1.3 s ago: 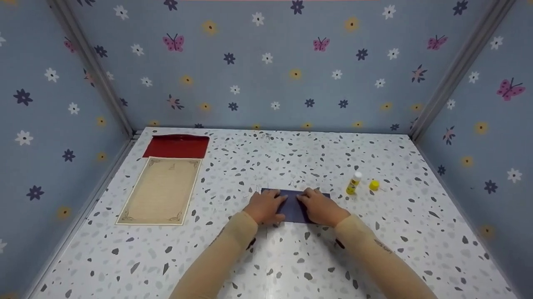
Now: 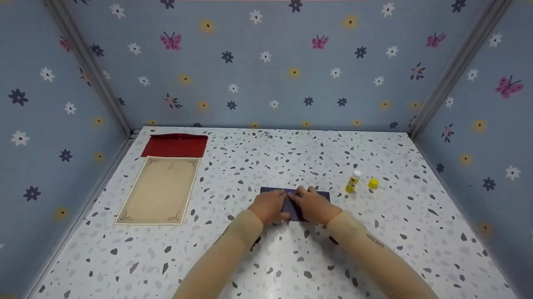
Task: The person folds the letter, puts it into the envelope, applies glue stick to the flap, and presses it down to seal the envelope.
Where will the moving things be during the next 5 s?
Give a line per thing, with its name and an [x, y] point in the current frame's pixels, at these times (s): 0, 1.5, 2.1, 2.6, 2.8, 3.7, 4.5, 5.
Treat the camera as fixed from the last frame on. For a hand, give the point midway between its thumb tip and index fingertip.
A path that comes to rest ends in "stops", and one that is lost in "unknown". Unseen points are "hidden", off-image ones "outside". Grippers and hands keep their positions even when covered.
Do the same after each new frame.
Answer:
dark blue envelope: [294, 205] [295, 204] [295, 205] [294, 205] [295, 204] [294, 205] [290, 183] [287, 162]
left hand: [283, 200] [282, 200] [285, 201] [288, 203] [287, 203] [276, 211] [275, 197] [274, 174]
right hand: [287, 197] [299, 204] [290, 199] [295, 206] [296, 203] [299, 212] [297, 196] [292, 171]

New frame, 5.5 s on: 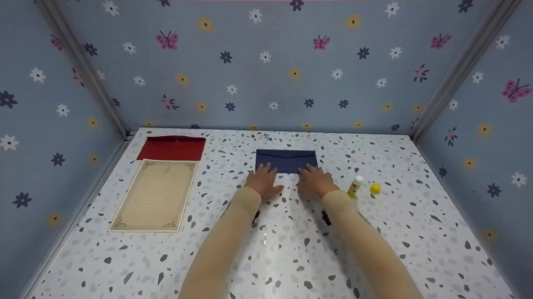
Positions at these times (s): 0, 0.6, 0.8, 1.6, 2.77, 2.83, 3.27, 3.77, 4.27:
dark blue envelope: [286, 162] [286, 156] [284, 152] stops
left hand: [273, 174] [273, 170] [272, 166] [273, 164] [257, 195] [253, 194] [207, 191] [140, 189] [144, 198]
right hand: [292, 172] [291, 167] [290, 163] [290, 159] [287, 190] [285, 190] [267, 194] [248, 200] [248, 200]

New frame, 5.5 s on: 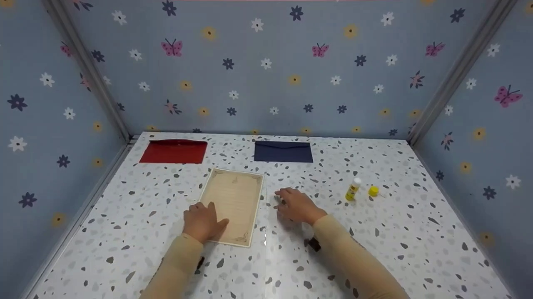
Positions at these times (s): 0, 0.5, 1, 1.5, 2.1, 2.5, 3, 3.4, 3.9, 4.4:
beige letter paper: [228, 206] [270, 208] [279, 212] [280, 213] [280, 213] [281, 213] [281, 213] [283, 209] [286, 205] [285, 210]
left hand: [213, 209] [249, 211] [251, 195] [255, 205] [252, 229] [253, 229] [253, 229] [258, 226] [263, 221] [255, 220]
right hand: [270, 195] [286, 195] [292, 199] [291, 188] [295, 182] [296, 184] [294, 183] [293, 170] [296, 172] [294, 186]

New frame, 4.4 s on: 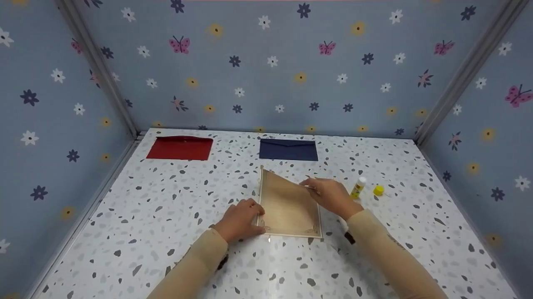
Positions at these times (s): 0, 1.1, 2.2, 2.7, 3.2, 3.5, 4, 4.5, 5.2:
beige letter paper: [290, 208] [289, 217] stops
left hand: [259, 217] [264, 218] [262, 226] [267, 221] [270, 214] [273, 210] [273, 211] [275, 210] [266, 208]
right hand: [299, 184] [300, 226] [300, 233] [296, 223] [286, 214] [287, 212] [283, 205] [288, 203] [306, 202]

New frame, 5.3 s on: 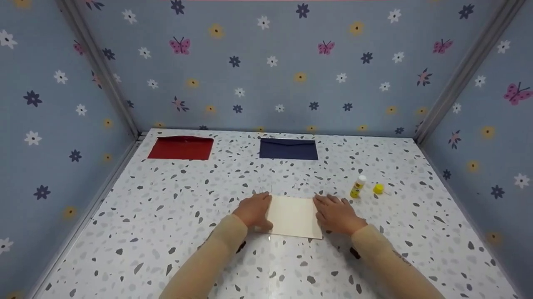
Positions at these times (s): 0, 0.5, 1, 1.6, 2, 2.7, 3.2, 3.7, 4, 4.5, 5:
beige letter paper: [290, 217] [290, 216] [291, 217] [294, 223] [290, 229] [270, 230] [289, 235] [292, 239] [298, 241] [321, 231] [298, 218]
left hand: [265, 207] [263, 204] [270, 196] [274, 199] [284, 204] [263, 205] [283, 211] [289, 213] [280, 215] [240, 205] [271, 201]
right hand: [308, 201] [310, 202] [309, 202] [296, 198] [290, 202] [321, 197] [295, 207] [292, 211] [300, 212] [323, 205] [307, 195]

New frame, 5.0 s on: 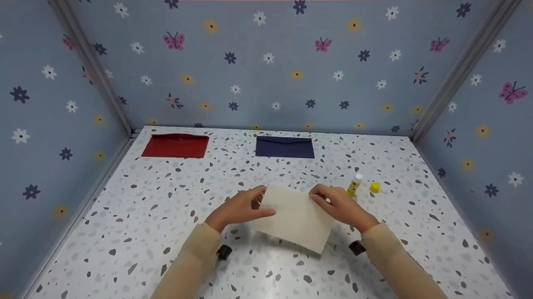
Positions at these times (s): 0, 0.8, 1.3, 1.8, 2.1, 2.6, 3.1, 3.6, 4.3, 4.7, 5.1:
beige letter paper: [295, 218] [289, 188] [291, 201] [290, 207] [291, 209] [286, 201] [286, 200] [282, 203] [285, 204] stops
left hand: [267, 200] [270, 187] [268, 184] [269, 183] [279, 192] [276, 185] [276, 185] [293, 181] stops
right hand: [303, 194] [305, 183] [304, 186] [303, 189] [301, 185] [300, 193] [299, 194] [296, 197] [298, 199] stops

